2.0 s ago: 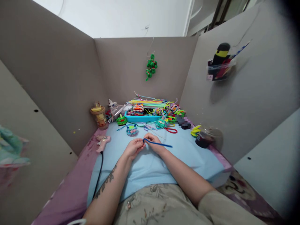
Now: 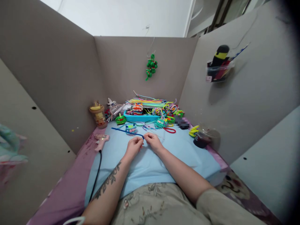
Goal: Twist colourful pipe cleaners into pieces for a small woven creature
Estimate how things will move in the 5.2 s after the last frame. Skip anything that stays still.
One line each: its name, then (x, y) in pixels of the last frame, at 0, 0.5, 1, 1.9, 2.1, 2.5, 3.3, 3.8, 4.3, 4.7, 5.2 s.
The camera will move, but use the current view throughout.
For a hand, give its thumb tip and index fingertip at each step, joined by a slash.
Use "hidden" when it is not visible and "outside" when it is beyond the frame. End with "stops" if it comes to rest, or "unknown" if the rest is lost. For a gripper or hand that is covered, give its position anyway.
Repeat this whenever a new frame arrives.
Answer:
dark blue pipe cleaner: (129, 132) (135, 126) (136, 125) (149, 127) (150, 124) (151, 125) (144, 139) (143, 128) (141, 125) stops

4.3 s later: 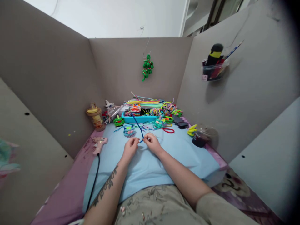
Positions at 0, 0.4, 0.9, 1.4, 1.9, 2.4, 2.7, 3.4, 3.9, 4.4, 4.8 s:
dark blue pipe cleaner: (139, 127) (137, 125) (138, 125) (135, 127) (139, 129) (142, 129) (148, 146) (142, 130) (147, 133) (142, 126) (138, 125)
left hand: (139, 140)/(140, 142) (141, 142)/(143, 143) (141, 141)/(142, 142) (140, 141)/(142, 144) (139, 141)/(141, 143) (140, 142)/(141, 146) (140, 142)/(141, 146) (140, 142)/(142, 145) (142, 142)/(143, 147) (141, 141)/(142, 143) (141, 142)/(142, 144)

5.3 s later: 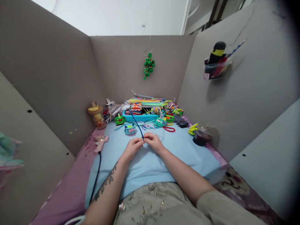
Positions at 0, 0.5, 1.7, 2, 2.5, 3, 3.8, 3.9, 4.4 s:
dark blue pipe cleaner: (138, 125) (158, 138) (158, 139) (156, 135) (154, 128) (142, 125) (141, 135) stops
left hand: (143, 141)/(143, 144) (141, 140)/(142, 141) (143, 139)/(142, 138) (142, 140)/(142, 140) (141, 135)/(141, 137) (139, 135)/(137, 138) (140, 136)/(141, 137) stops
right hand: (144, 140)/(143, 139) (144, 138)/(144, 138) (144, 138)/(142, 138) (144, 139)/(142, 140) (144, 135)/(143, 137) (141, 137)/(137, 134) (143, 135)/(141, 136) stops

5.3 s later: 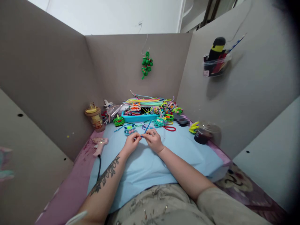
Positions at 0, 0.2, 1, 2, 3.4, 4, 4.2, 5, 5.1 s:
dark blue pipe cleaner: (147, 128) (142, 137) (146, 126) (148, 129) (143, 137) stops

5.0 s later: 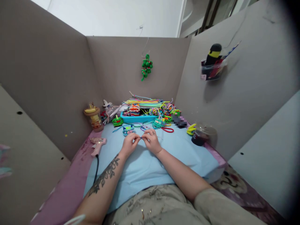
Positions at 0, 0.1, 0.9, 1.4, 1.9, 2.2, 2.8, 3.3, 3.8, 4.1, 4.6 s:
dark blue pipe cleaner: (141, 137) (141, 138) (139, 133) (141, 137) (141, 137) (141, 138) (141, 138) (133, 134) (133, 137) (133, 131) (134, 130)

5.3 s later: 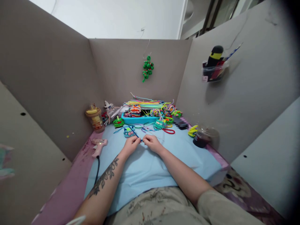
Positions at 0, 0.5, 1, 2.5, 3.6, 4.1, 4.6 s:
right hand: (144, 140)/(144, 144) (143, 139)/(142, 143) (143, 140)/(144, 144) (142, 143)/(142, 144) (144, 141)/(143, 143) (146, 137)/(144, 133) (146, 138)/(146, 135)

